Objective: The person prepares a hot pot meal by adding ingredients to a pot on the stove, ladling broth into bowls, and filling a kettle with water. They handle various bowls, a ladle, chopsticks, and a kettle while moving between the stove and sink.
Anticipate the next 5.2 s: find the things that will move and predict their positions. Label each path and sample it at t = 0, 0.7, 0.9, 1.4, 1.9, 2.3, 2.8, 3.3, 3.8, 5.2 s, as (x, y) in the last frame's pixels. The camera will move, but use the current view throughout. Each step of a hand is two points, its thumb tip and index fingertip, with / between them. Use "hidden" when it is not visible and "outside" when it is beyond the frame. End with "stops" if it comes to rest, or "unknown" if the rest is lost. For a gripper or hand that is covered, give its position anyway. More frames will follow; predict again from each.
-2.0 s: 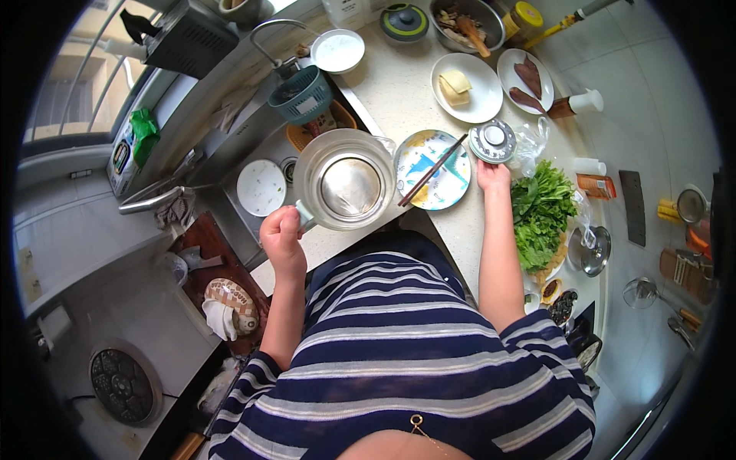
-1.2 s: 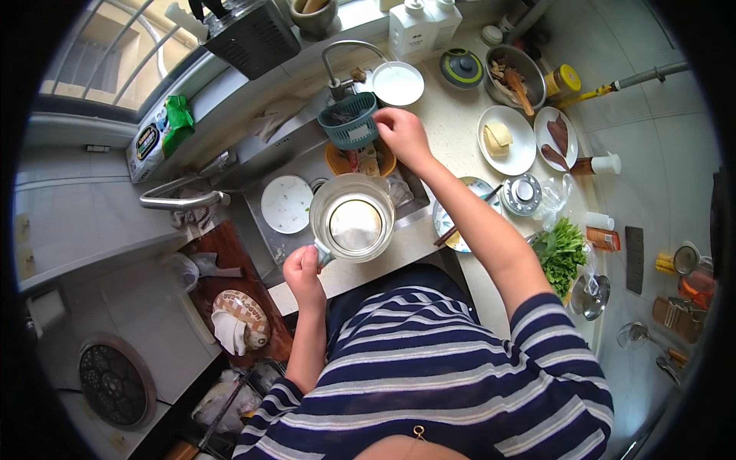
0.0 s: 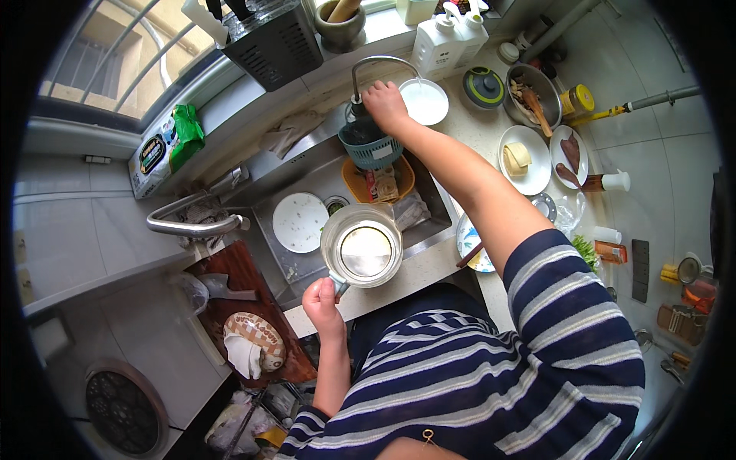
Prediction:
glass kettle: (361, 245) (370, 250) (368, 251) (364, 251) (376, 241) (390, 208) (429, 152) (435, 105) (441, 107) (441, 107)
plain white bowl: (423, 101) (423, 101) (423, 101) (423, 101) (423, 101) (424, 104) (511, 154) (540, 219) (534, 229) (528, 333)
left hand: (326, 278)/(336, 294) (335, 281)/(344, 296) (333, 282)/(341, 299) (329, 281)/(336, 298) (338, 268)/(343, 287) (344, 239)/(354, 254) (382, 170)/(387, 194) (405, 113)/(406, 132) (350, 81)/(363, 99) (443, 243)/(445, 240)
right hand: (371, 102)/(371, 101) (368, 99)/(367, 96) (367, 99)/(366, 95) (369, 99)/(369, 100) (432, 130)/(438, 130) (428, 124)/(420, 113) (513, 177)/(498, 165) (539, 247)/(533, 224) (532, 257)/(525, 229) (516, 343)/(518, 315)

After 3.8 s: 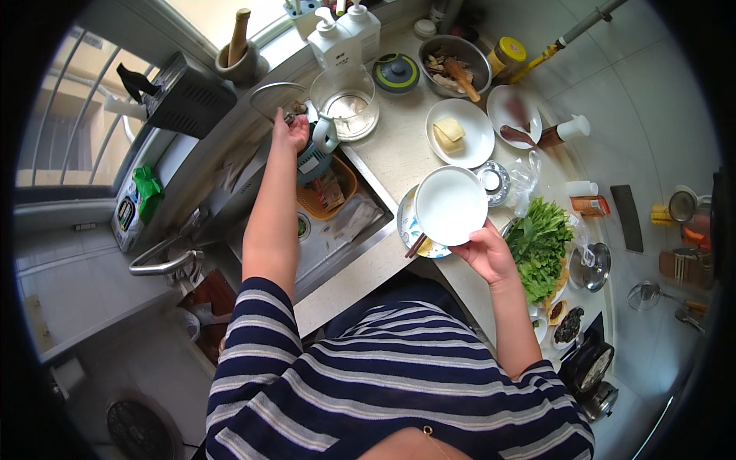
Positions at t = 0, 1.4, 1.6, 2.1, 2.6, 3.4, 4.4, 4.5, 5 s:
plain white bowl: (451, 206) (479, 322) (485, 348) (529, 419) (547, 450) (565, 437) (545, 442) (547, 442) (557, 438)
metal ladle with wooden handle: hidden hidden hidden (562, 360) (562, 360) (562, 360) (562, 362) (567, 364) (559, 408)
left hand: (276, 105)/(292, 118) (379, 238)/(382, 234) (383, 236)/(386, 231) (501, 391)/(510, 359) (534, 428)/(543, 407) (551, 427)/(559, 404) (524, 440)/(524, 420) (526, 439)/(527, 418) (537, 432)/(541, 411)
right hand: (472, 234)/(463, 205) (480, 327)/(480, 297) (481, 348)/(484, 322) (507, 402)/(512, 382) (527, 440)/(533, 422) (554, 428)/(553, 413) (535, 371)/(548, 362) (542, 374)/(552, 366) (538, 417)/(547, 409)

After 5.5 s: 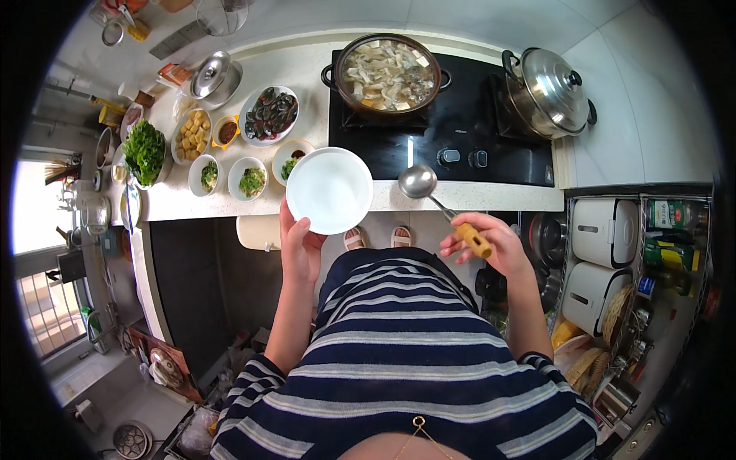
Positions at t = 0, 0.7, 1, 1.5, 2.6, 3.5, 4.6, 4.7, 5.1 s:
plain white bowl: (329, 191) (326, 184) (316, 191) (305, 200) (307, 200) (299, 207) (276, 233) stops
metal ladle with wooden handle: (444, 209) (488, 144) (440, 103) (418, 110) (429, 107) (432, 95) (326, 150) (325, 151) (335, 151)
left hand: (305, 219)/(296, 188) (305, 213)/(292, 183) (294, 220)/(284, 193) (287, 228)/(275, 202) (288, 229)/(276, 202) (286, 238)/(272, 210) (269, 262)/(254, 240) stops
right hand: (472, 239)/(455, 221) (531, 177)/(521, 163) (485, 127)/(473, 115) (456, 125)/(446, 117) (473, 106)/(460, 105) (492, 91)/(474, 92) (371, 150)/(365, 144) (371, 153)/(365, 147) (389, 143)/(377, 141)

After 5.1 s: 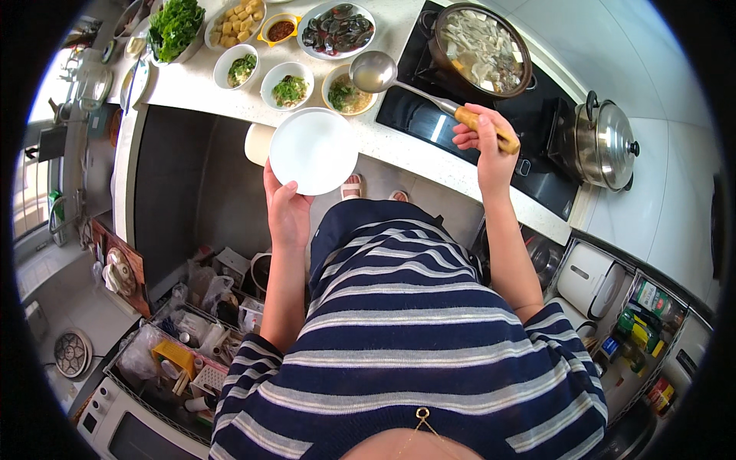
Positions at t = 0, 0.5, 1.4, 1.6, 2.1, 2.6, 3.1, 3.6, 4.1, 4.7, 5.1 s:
plain white bowl: (313, 151) (326, 143) (341, 143) (342, 145) (347, 146) (344, 144) (327, 152) (282, 173) (264, 165) (250, 165) (236, 147)
metal ladle with wooden handle: (430, 97) (503, 83) (515, 99) (515, 99) (521, 95) (533, 90) (475, 73) (350, 84) (334, 72) (314, 56) (265, 55)
left hand: (293, 181)/(279, 150) (305, 173)/(290, 139) (319, 171)/(304, 136) (320, 172)/(304, 138) (324, 174)/(309, 139) (322, 173)/(309, 138) (306, 183)/(291, 149) (266, 204)/(252, 175) (247, 196)/(237, 169) (236, 198)/(226, 173) (217, 175)/(213, 149)
right hand: (483, 117)/(467, 108) (563, 127)/(542, 110) (552, 126)/(540, 116) (553, 125)/(541, 116) (561, 117)/(547, 110) (584, 116)/(568, 108) (551, 89)/(527, 82) (404, 70)/(390, 74) (375, 75)/(366, 74) (368, 40)/(353, 47) (298, 48)/(292, 48)

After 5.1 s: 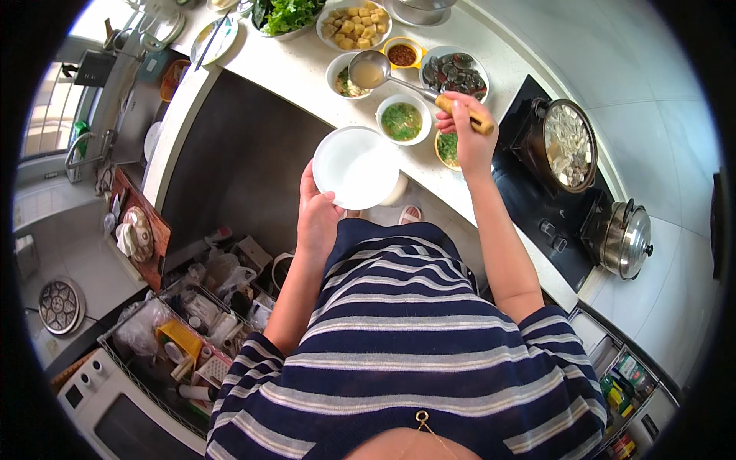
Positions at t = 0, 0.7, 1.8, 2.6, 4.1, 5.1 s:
plain white bowl: (355, 167) (348, 139) (462, 177) (435, 171) (323, 140) (443, 172)
metal ladle with wooden handle: (419, 90) (415, 95) (580, 204) (595, 212) (422, 89) (568, 210)
left hand: (332, 191)/(322, 157) (318, 155)/(319, 122) (438, 189)/(434, 149) (407, 187)/(403, 146) (295, 159)/(295, 128) (419, 184)/(416, 145)
right hand: (456, 102)/(446, 97) (451, 137)/(446, 122) (595, 241)/(590, 230) (622, 256)/(613, 239) (481, 106)/(464, 101) (601, 261)/(590, 243)

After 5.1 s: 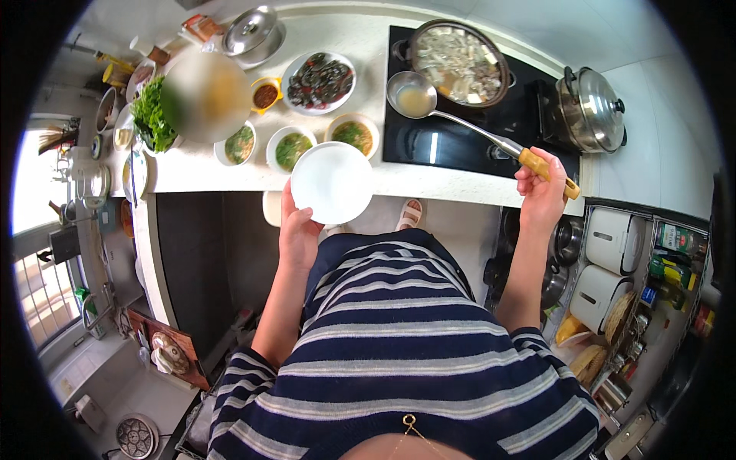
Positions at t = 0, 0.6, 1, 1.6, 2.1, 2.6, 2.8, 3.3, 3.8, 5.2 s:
plain white bowl: (332, 183) (418, 112) (424, 64) (431, 25) (460, 24) (415, 14) (407, 58) (417, 176) (393, 189) (143, 253)
metal ladle with wooden handle: (483, 132) (545, 96) (561, 113) (568, 119) (560, 121) (563, 115) (551, 105) (541, 96) (510, 112) (121, 193)
left hand: (310, 210)/(300, 175) (402, 133)/(383, 109) (410, 71)/(387, 54) (424, 29)/(402, 5) (455, 42)/(453, 6) (407, 23)/(381, 17) (389, 74)/(384, 69) (404, 192)/(404, 184) (374, 213)/(379, 200) (141, 271)/(149, 263)
right hand: (556, 160)/(532, 148) (561, 147)/(560, 132) (578, 173)/(575, 154) (581, 182)/(578, 163) (573, 180)/(571, 162) (572, 178)/(573, 159) (564, 162)/(565, 147) (558, 145)/(554, 131) (549, 176)/(539, 153) (130, 180)/(133, 180)

